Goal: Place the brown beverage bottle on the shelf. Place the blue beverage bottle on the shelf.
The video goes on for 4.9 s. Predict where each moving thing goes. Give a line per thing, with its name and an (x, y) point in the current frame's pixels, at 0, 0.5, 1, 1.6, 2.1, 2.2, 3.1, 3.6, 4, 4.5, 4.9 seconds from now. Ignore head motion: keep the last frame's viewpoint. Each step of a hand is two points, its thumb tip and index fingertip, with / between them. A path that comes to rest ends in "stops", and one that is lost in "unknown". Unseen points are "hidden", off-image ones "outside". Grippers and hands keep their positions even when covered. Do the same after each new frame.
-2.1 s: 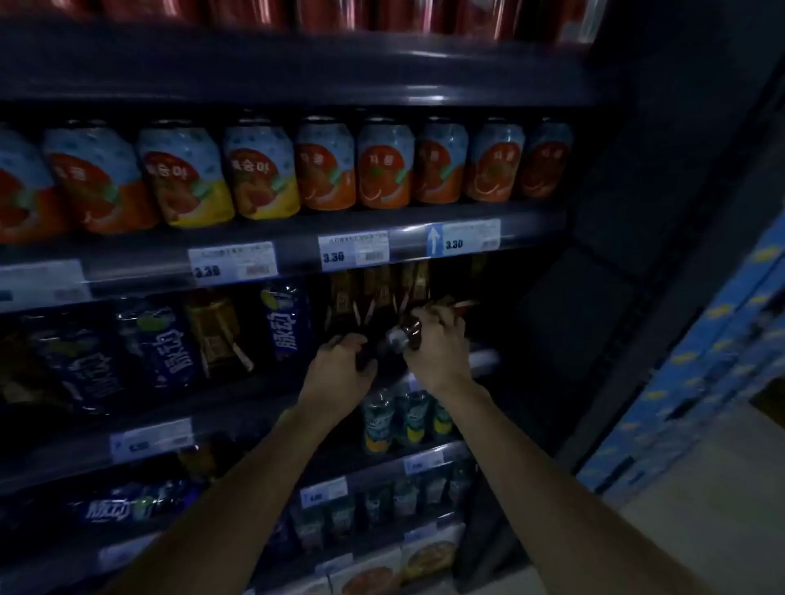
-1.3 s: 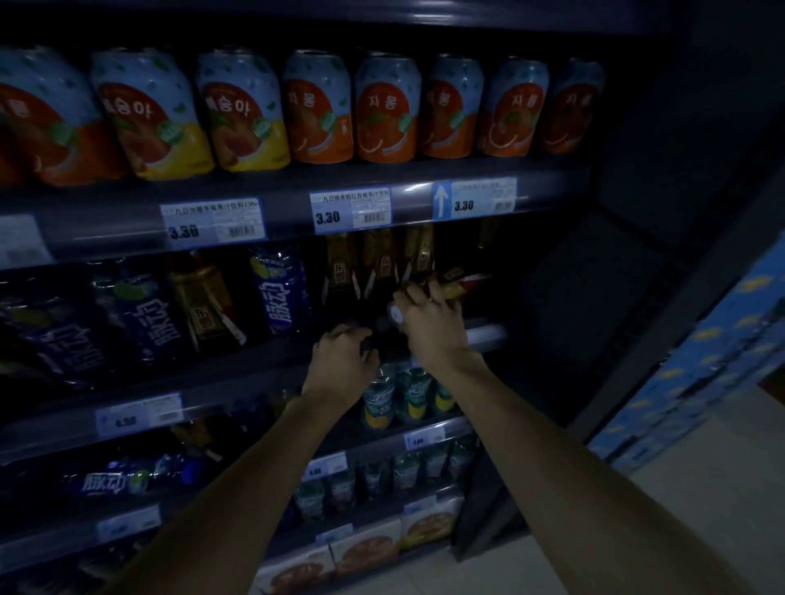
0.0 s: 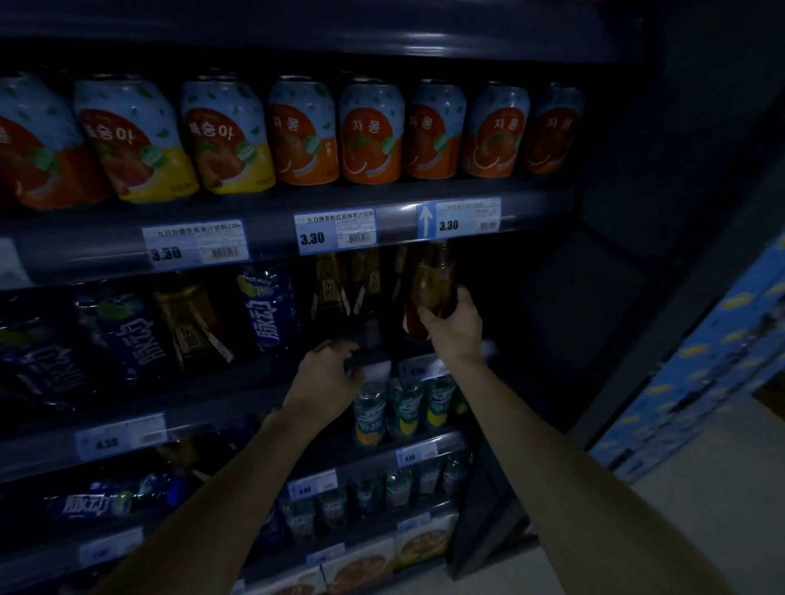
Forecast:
brown beverage bottle: (430, 286) (447, 285) (447, 283) (458, 280) (447, 272) (445, 272) (445, 272) (445, 272) hidden hidden hidden
left hand: (359, 363)/(354, 338) (360, 364)/(356, 339) (359, 363)/(354, 338) (358, 366)/(354, 341) (357, 365)/(354, 339) (357, 365)/(353, 340) (354, 365)/(346, 335) (221, 398)/(214, 372) outside outside outside
right hand: (421, 309)/(435, 294) (426, 316)/(460, 292) (431, 308)/(457, 299) (444, 300)/(465, 300) (436, 287)/(452, 291) (435, 287)/(451, 292) (439, 304)/(453, 300) (287, 346)/(301, 331) (47, 429)/(77, 400) (3, 457)/(49, 411) (33, 457)/(65, 420)

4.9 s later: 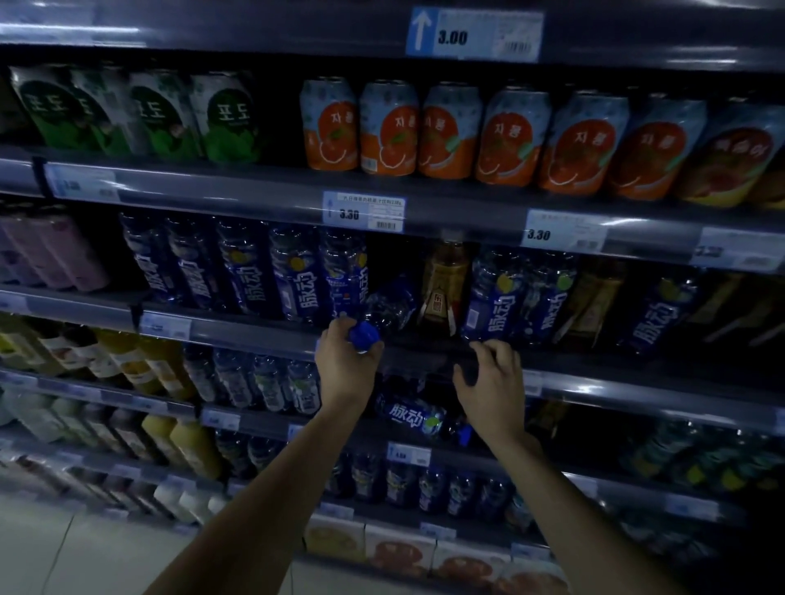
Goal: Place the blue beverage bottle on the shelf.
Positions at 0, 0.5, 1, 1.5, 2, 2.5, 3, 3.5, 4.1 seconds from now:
blue beverage bottle: (384, 313) (381, 304) (381, 290) (383, 290) (397, 284) (396, 287) (394, 281) (391, 283) (384, 282)
left hand: (379, 341)/(357, 321) (374, 322)/(352, 304) (374, 271)/(356, 252) (384, 251)/(357, 240) (415, 245)/(388, 250) (411, 249)/(368, 239) (404, 282)/(374, 254) (401, 307)/(368, 286) (411, 312)/(361, 295)
right hand: (457, 371)/(474, 351) (463, 381)/(475, 352) (466, 385)/(478, 352) (466, 388)/(478, 354) (468, 389)/(478, 354) (467, 387)/(476, 350) (464, 391)/(475, 351) (463, 394)/(475, 351) (459, 398)/(476, 351)

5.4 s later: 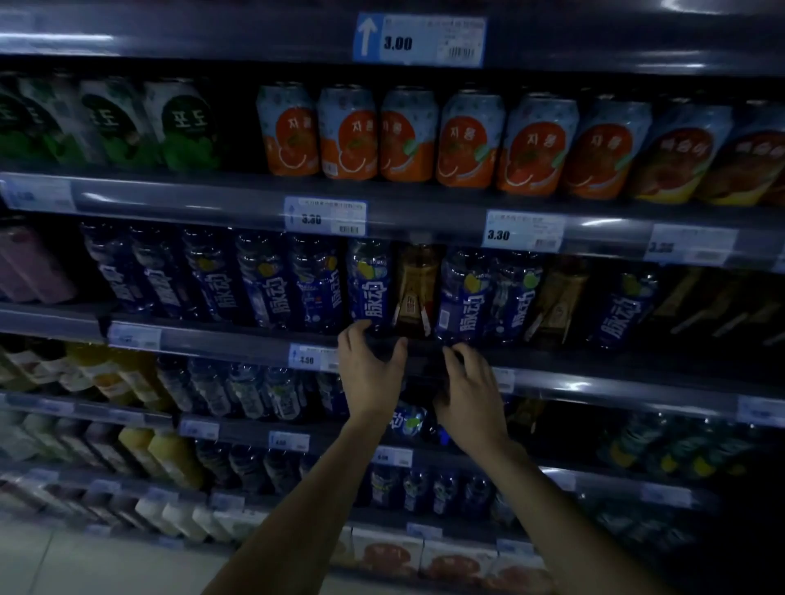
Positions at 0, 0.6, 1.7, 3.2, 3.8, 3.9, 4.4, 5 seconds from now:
blue beverage bottle: (411, 421) (411, 421) (411, 421) (391, 414) (387, 404) (388, 404) (394, 400) (398, 395)
left hand: (402, 336)/(370, 319) (388, 426)/(370, 411) (379, 456)/(361, 431) (369, 457)/(359, 427) stops
right hand: (436, 396)/(448, 347) (423, 443)/(433, 413) (427, 447)/(440, 425) (422, 403)/(428, 407) (387, 384)/(405, 374) (390, 377)/(406, 371) (385, 399)/(416, 384) (392, 417)/(407, 415)

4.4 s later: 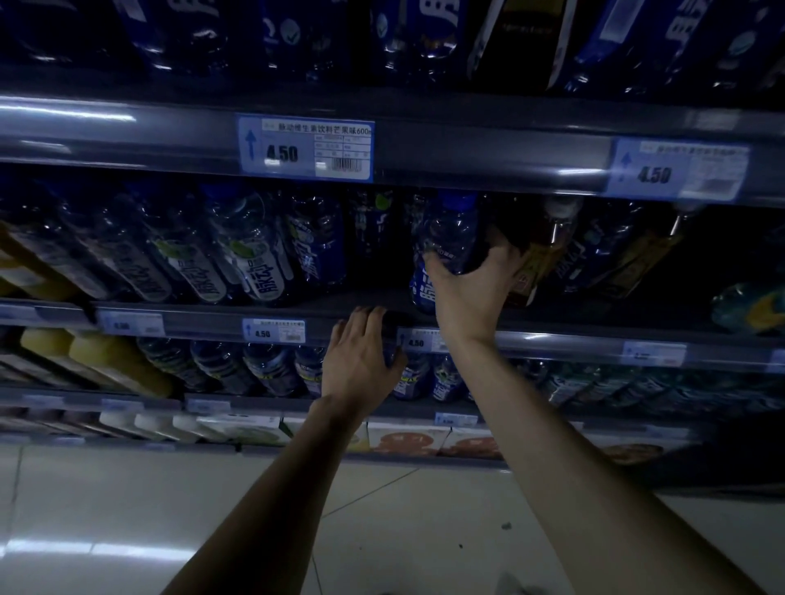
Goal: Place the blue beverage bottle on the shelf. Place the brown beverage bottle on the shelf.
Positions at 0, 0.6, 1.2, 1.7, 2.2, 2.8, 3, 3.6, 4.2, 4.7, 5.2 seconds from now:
blue beverage bottle: (442, 252) (440, 249) (433, 248) (426, 250) (432, 257) stops
brown beverage bottle: (545, 252) (545, 252) (545, 252) (545, 252) (545, 252) (545, 252) (545, 252) (540, 251) (585, 265) (680, 307) outside
brown beverage bottle: (646, 255) (646, 255) (646, 255) (646, 255) (646, 255) (646, 255) (646, 255) (652, 248) (687, 281) outside outside
left hand: (402, 344)/(380, 307) (399, 349)/(379, 308) (397, 351)/(378, 308) (397, 353)/(378, 308) (451, 320)/(432, 293) (560, 293)/(526, 275) (550, 288)/(506, 269) (555, 277)/(507, 259) (592, 298)/(547, 269) (690, 359)/(626, 316) outside
right hand: (427, 250)/(478, 225) (431, 284)/(452, 280) (415, 281)/(443, 288) (407, 286)/(437, 284) (480, 283)/(507, 271) (630, 298)/(653, 287) (637, 292)/(661, 278) (611, 263)/(645, 246) (638, 301)/(674, 283) (741, 358)/outside outside

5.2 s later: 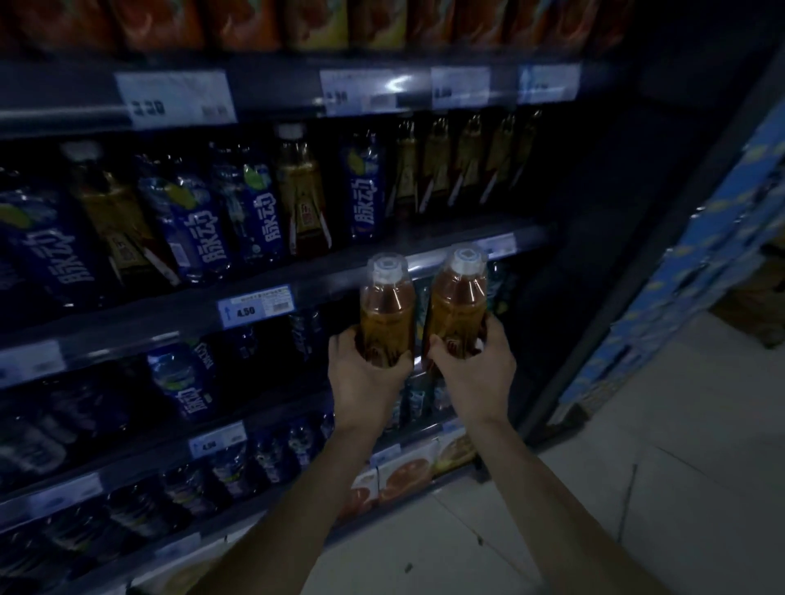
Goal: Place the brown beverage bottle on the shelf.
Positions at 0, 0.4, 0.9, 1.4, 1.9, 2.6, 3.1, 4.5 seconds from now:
brown beverage bottle: (386, 312) (416, 209) (450, 196) (431, 178) (426, 183) (424, 187) (437, 190) (486, 188)
brown beverage bottle: (457, 305) (509, 195) (520, 162) (514, 156) (521, 154) (511, 160) (521, 162) (565, 153)
left hand: (410, 352)/(374, 329) (443, 243)/(403, 231) (478, 222)/(446, 213) (465, 190)/(419, 181) (461, 190)/(414, 178) (465, 191)/(411, 181) (476, 207)/(436, 193) (527, 196)/(490, 183)
right hand: (433, 336)/(459, 314) (470, 238)/(497, 222) (490, 201)/(510, 189) (488, 193)/(498, 187) (491, 187)/(503, 179) (482, 187)/(499, 173) (492, 199)/(512, 185) (539, 194)/(557, 180)

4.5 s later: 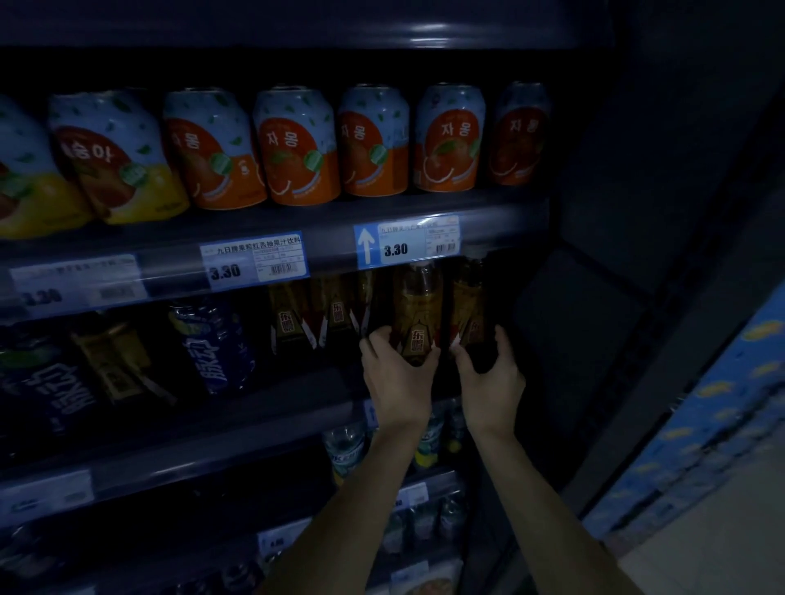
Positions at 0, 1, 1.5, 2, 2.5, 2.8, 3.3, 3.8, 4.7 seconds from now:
brown beverage bottle: (417, 313) (436, 318) stops
brown beverage bottle: (120, 362) (120, 362) (120, 362) (123, 351) (128, 353) (122, 353) (127, 350) (106, 361) (82, 418)
left hand: (439, 346)/(393, 327) (75, 454)/(21, 451) outside outside outside outside outside outside outside
right hand: (457, 344)/(487, 322) (190, 412)/(227, 379) (80, 387)/(122, 361) (93, 376)/(153, 344) (101, 380)/(160, 349) (81, 381)/(154, 349) (88, 383)/(152, 351) (75, 394)/(117, 378) (33, 465)/(97, 423)

